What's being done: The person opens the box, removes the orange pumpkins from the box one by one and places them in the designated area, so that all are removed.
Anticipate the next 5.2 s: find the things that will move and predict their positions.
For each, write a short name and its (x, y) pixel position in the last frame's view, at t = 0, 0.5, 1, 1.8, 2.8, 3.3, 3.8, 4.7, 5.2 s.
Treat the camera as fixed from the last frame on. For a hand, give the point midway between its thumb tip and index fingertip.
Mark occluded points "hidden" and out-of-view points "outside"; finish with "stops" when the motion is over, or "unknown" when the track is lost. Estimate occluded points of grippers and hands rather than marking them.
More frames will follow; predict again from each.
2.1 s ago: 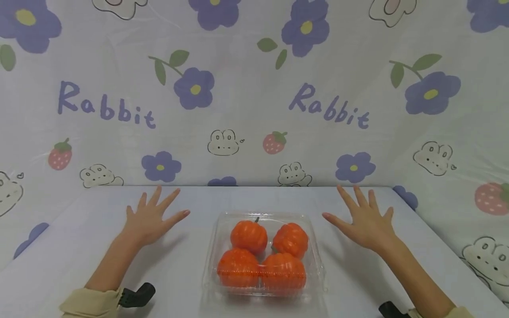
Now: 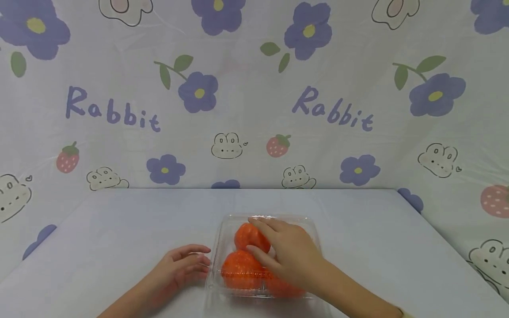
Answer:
left hand: (216, 244) (217, 250) (218, 257) (217, 267) (218, 270) (217, 271) (218, 267) (225, 241) (224, 239)
right hand: (253, 228) (239, 242) (231, 254) (230, 261) (231, 261) stops

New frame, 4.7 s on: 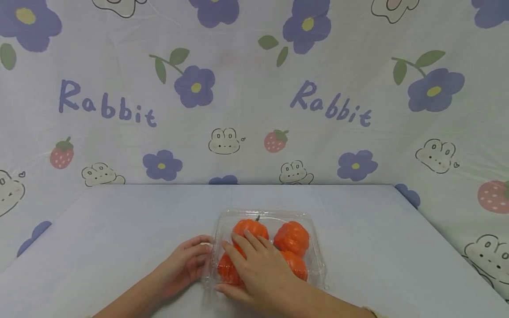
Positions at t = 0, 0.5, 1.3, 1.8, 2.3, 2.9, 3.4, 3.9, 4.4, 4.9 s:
right hand: (227, 255) (230, 254) (266, 245) (302, 231) (318, 238) (324, 254) (324, 259) (323, 261) stops

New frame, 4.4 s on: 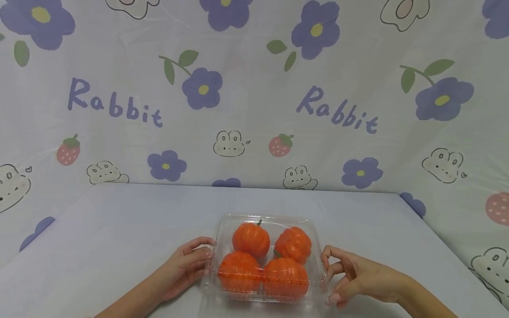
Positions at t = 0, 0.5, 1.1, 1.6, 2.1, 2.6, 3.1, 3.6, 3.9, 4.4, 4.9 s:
clear plastic clamshell box: (266, 261) (266, 260) (267, 260) (267, 259) (267, 256) (267, 255) (268, 253) (268, 252) (268, 248) (267, 239) (267, 232)
left hand: (221, 238) (222, 238) (222, 238) (223, 238) (222, 236) (223, 230) (226, 224) stops
right hand: (325, 269) (325, 269) (326, 266) (325, 253) (320, 238) (319, 231) (320, 226) (318, 220) (316, 215) (314, 206) (312, 198)

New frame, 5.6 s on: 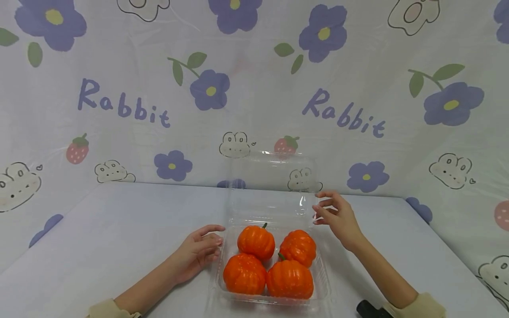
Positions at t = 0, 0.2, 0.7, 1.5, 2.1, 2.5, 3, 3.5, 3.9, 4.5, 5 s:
clear plastic clamshell box: (271, 233) (271, 234) (270, 238) (271, 243) stops
right hand: (314, 197) (313, 197) (311, 199) (310, 204) (310, 207) (313, 206) (313, 206) (308, 215) (303, 224) (300, 234) (300, 238)

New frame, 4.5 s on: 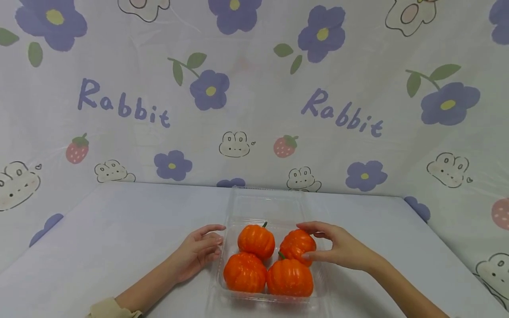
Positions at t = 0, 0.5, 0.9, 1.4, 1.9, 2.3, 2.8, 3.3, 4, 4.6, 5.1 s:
small orange pumpkin: (297, 247) (298, 246) (298, 245) (298, 241) (302, 238) (304, 236) (310, 230) (321, 228) stops
right hand: (299, 233) (300, 236) (299, 234) (301, 229) (303, 225) (305, 222) (311, 216) (316, 212) stops

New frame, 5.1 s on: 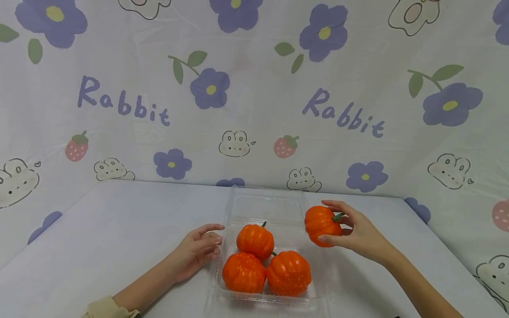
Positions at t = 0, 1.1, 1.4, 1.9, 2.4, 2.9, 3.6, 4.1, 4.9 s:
small orange pumpkin: (324, 226) (330, 219) (334, 217) (339, 217) (340, 220) (338, 224) (336, 226) stops
right hand: (319, 214) (327, 210) (330, 209) (335, 209) (337, 212) (335, 215) (332, 217) (332, 217) (337, 217)

